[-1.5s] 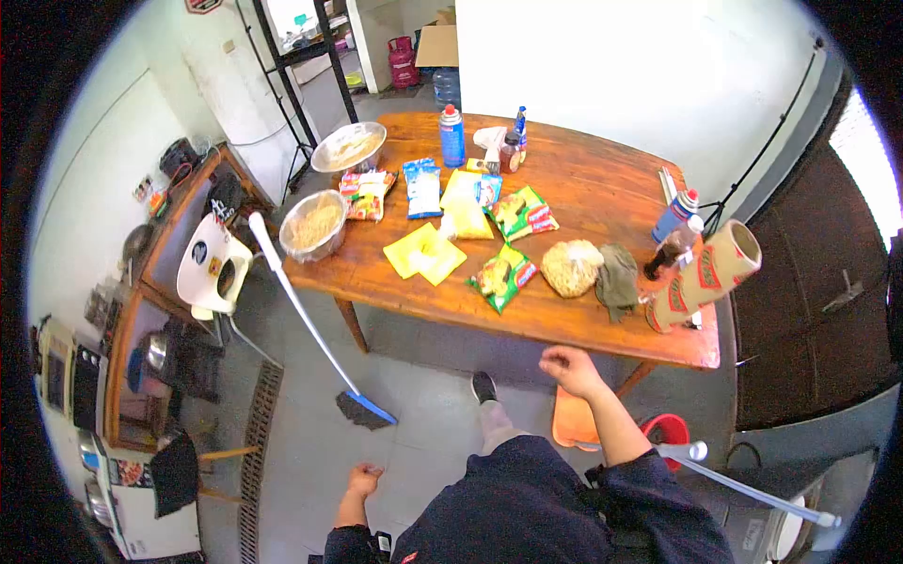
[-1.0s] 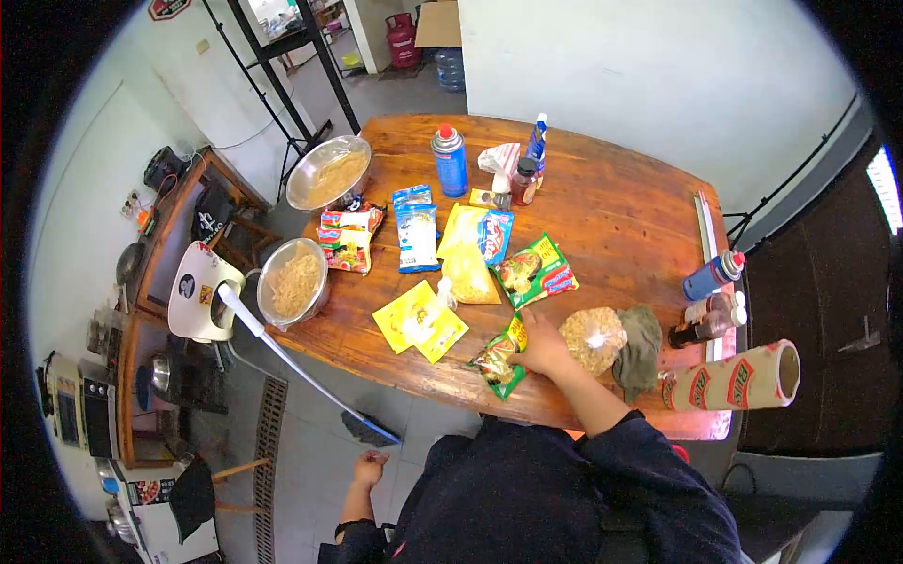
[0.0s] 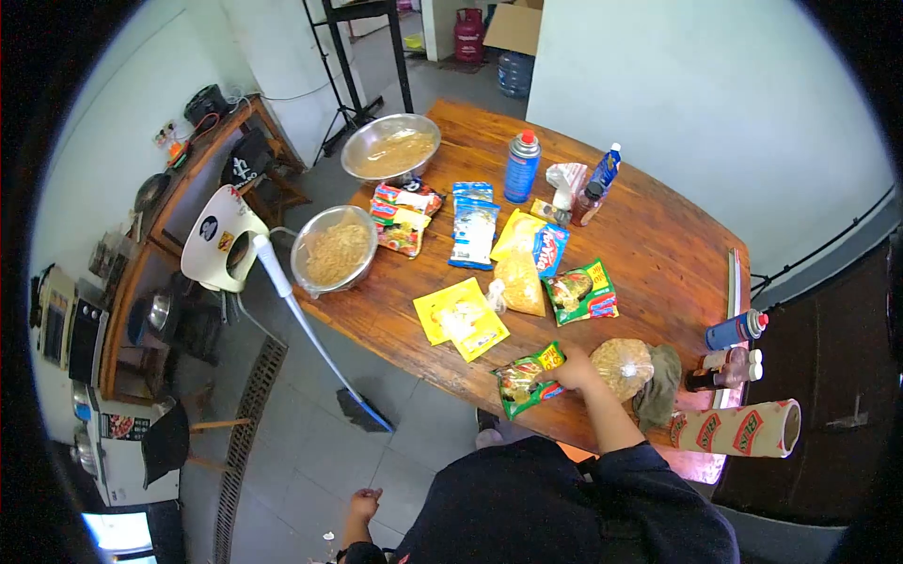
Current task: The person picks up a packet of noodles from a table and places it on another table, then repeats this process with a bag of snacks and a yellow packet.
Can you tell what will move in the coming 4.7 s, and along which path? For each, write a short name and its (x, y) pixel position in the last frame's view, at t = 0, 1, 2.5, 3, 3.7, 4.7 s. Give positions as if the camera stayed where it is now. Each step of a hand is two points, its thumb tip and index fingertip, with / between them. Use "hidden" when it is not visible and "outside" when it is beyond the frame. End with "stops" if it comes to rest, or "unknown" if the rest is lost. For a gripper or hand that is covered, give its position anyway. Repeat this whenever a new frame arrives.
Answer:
green instant noodle packet: (531, 379) outside (179, 528) (179, 547) outside hidden
left hand: (381, 491)/(376, 493) outside outside outside outside outside
right hand: (542, 378)/(555, 355) outside (181, 515)/(180, 511) (180, 536)/(177, 530) outside unknown

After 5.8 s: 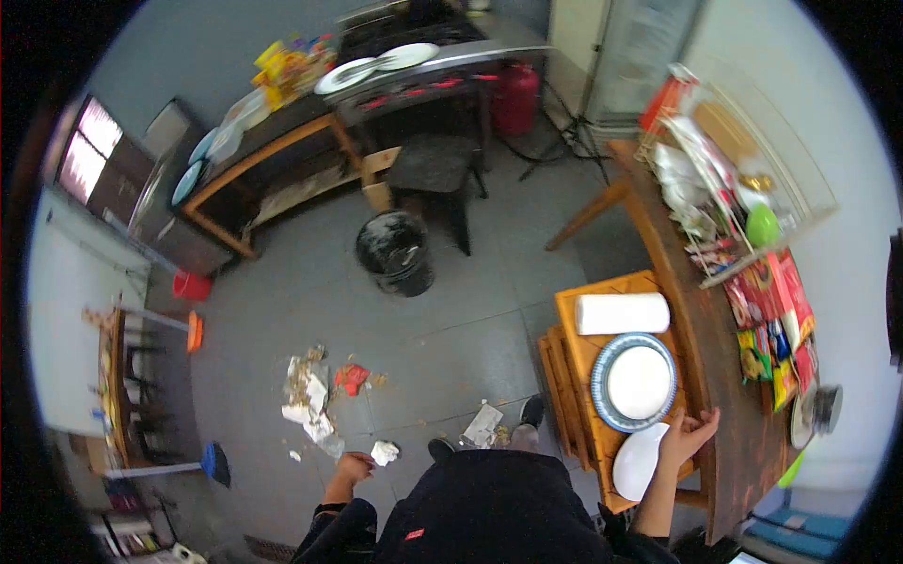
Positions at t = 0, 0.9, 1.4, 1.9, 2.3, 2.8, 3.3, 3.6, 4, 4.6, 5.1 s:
left hand: (372, 475)/(372, 469) (316, 448)/(318, 446) (256, 357)/(261, 365) (210, 338)/(216, 349) (208, 346)/(214, 355) (179, 343)/(185, 349) (185, 391)/(188, 394) (145, 404)/(150, 413) (121, 413)/(123, 418) stops
right hand: (684, 413)/(716, 408) (495, 352)/(504, 351) (360, 225)/(365, 224) (291, 203)/(294, 205) (256, 214)/(260, 214) (175, 255)/(176, 254) (172, 296)/(174, 295) (127, 339)/(129, 338) (97, 374)/(97, 372) (101, 383)/(99, 377) (98, 383)/(98, 381)

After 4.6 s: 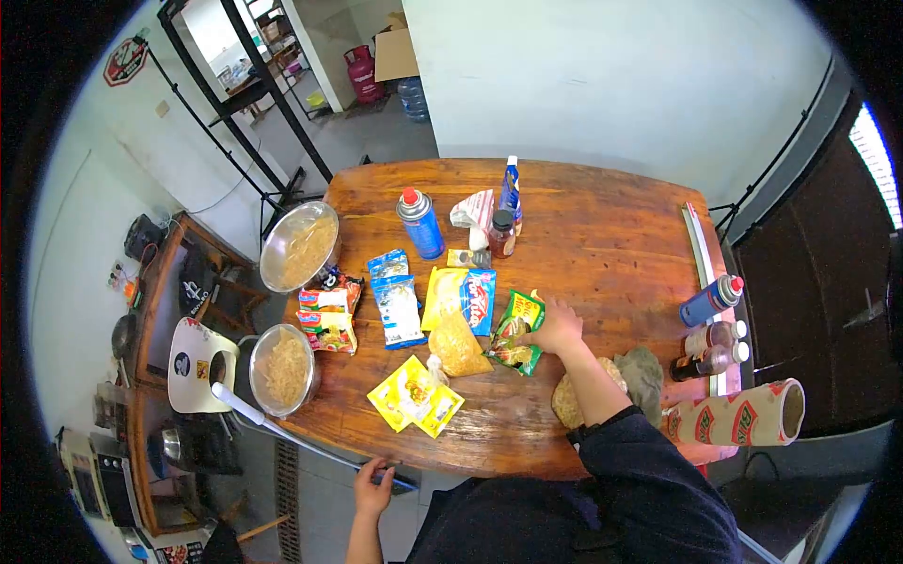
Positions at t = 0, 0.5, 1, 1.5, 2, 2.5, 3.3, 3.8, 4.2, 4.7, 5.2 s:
green instant noodle packet: (516, 333) (517, 337) (388, 494) outside outside outside outside outside outside hidden hidden
left hand: (394, 471)/(382, 460) (393, 491)/(381, 482) outside/(365, 556) outside outside unknown
right hand: (524, 343)/(549, 297) (520, 337)/(533, 323) (390, 501)/(373, 476) outside outside unknown

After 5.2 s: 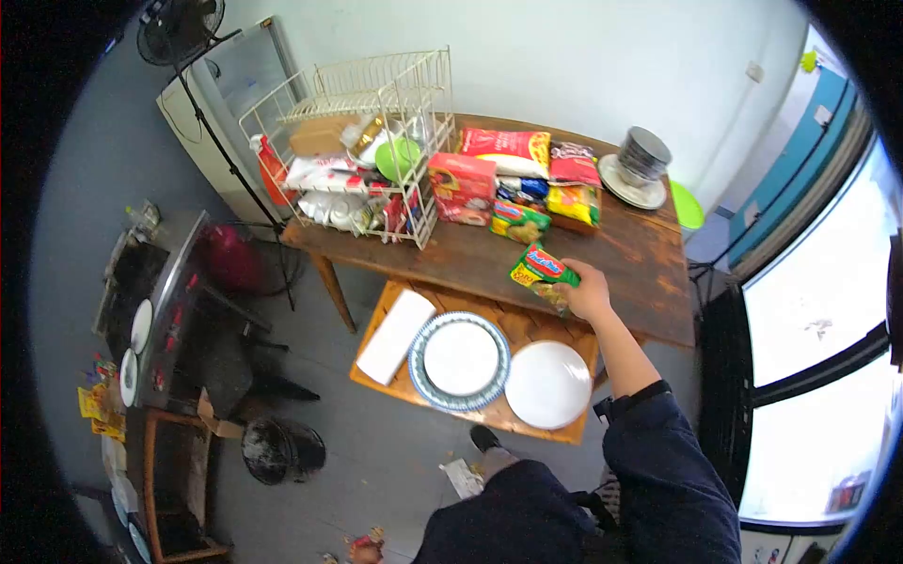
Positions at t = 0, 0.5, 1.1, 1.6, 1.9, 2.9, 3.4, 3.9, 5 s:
green instant noodle packet: (545, 275) (509, 223) (513, 221) (510, 243) stops
left hand: (377, 542)/(375, 540) (381, 494)/(371, 494) (383, 525)/(377, 520) outside outside outside outside unknown
right hand: (561, 288)/(566, 265) (520, 227)/(521, 210) (515, 249)/(519, 234) (534, 394)/(543, 388) (487, 475)/(486, 475) outside outside outside unknown

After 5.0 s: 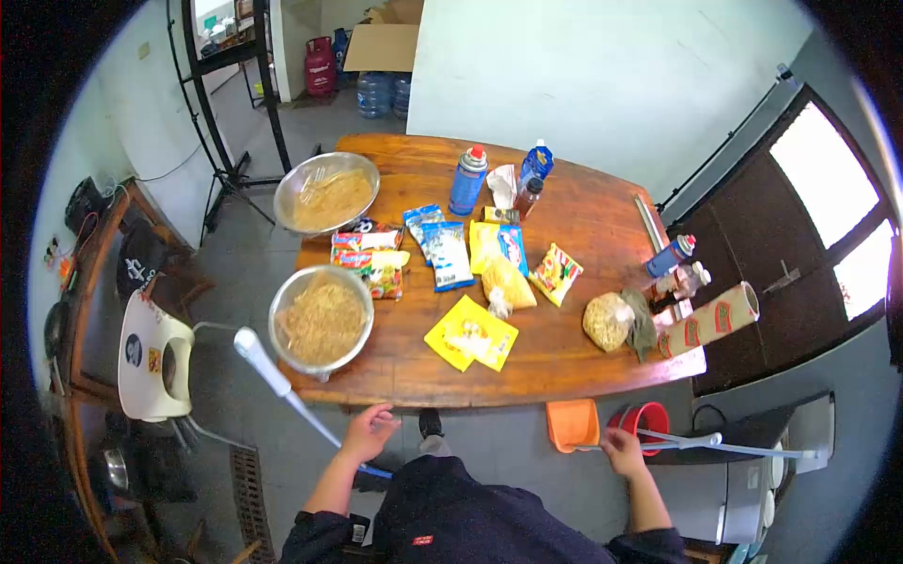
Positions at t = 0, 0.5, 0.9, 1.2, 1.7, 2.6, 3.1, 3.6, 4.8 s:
yellow and red noodle packet: (556, 274) (554, 271) (560, 272) (561, 308) (511, 552) outside outside hidden hidden
left hand: (395, 426)/(388, 410) (378, 382)/(370, 370) (379, 396)/(367, 380) (456, 433)/(436, 413) outside/(512, 563) outside outside outside unknown
right hand: (602, 442)/(606, 437) (547, 256)/(583, 263) (560, 258)/(588, 263) (571, 323)/(577, 273) (552, 563)/outside outside outside unknown

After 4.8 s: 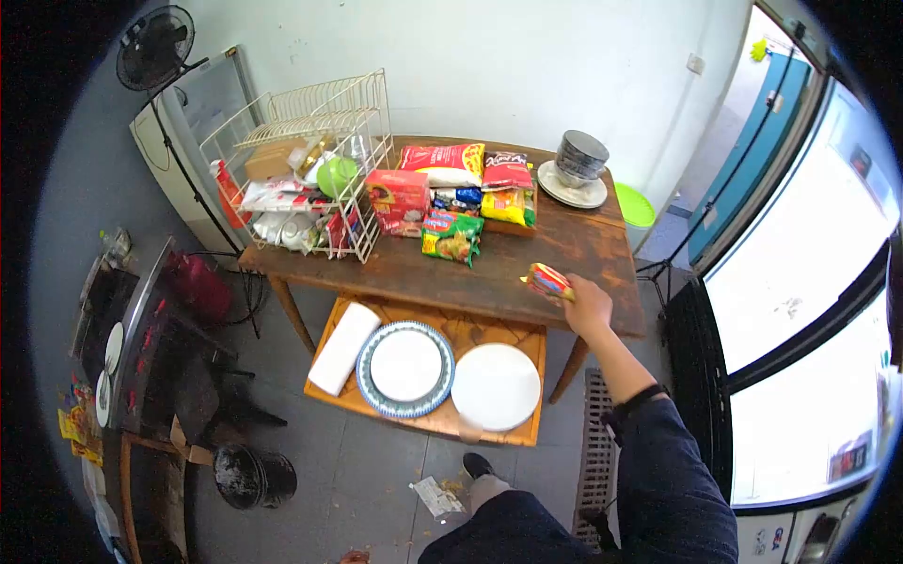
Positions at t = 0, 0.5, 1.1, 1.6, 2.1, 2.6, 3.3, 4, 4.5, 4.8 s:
yellow and red noodle packet: (549, 282) (500, 232) (498, 229) (500, 236) (507, 234) (507, 234) hidden hidden hidden hidden
left hand: (365, 552)/(362, 554) (366, 514)/(363, 518) (376, 482)/(373, 487) (380, 491)/(377, 496) (397, 549)/(390, 552) outside outside outside unknown
right hand: (567, 303)/(572, 285) (515, 229)/(514, 213) (513, 220)/(517, 216) (514, 223)/(522, 212) (540, 291)/(552, 268) (506, 463)/(509, 464) outside outside outside outside

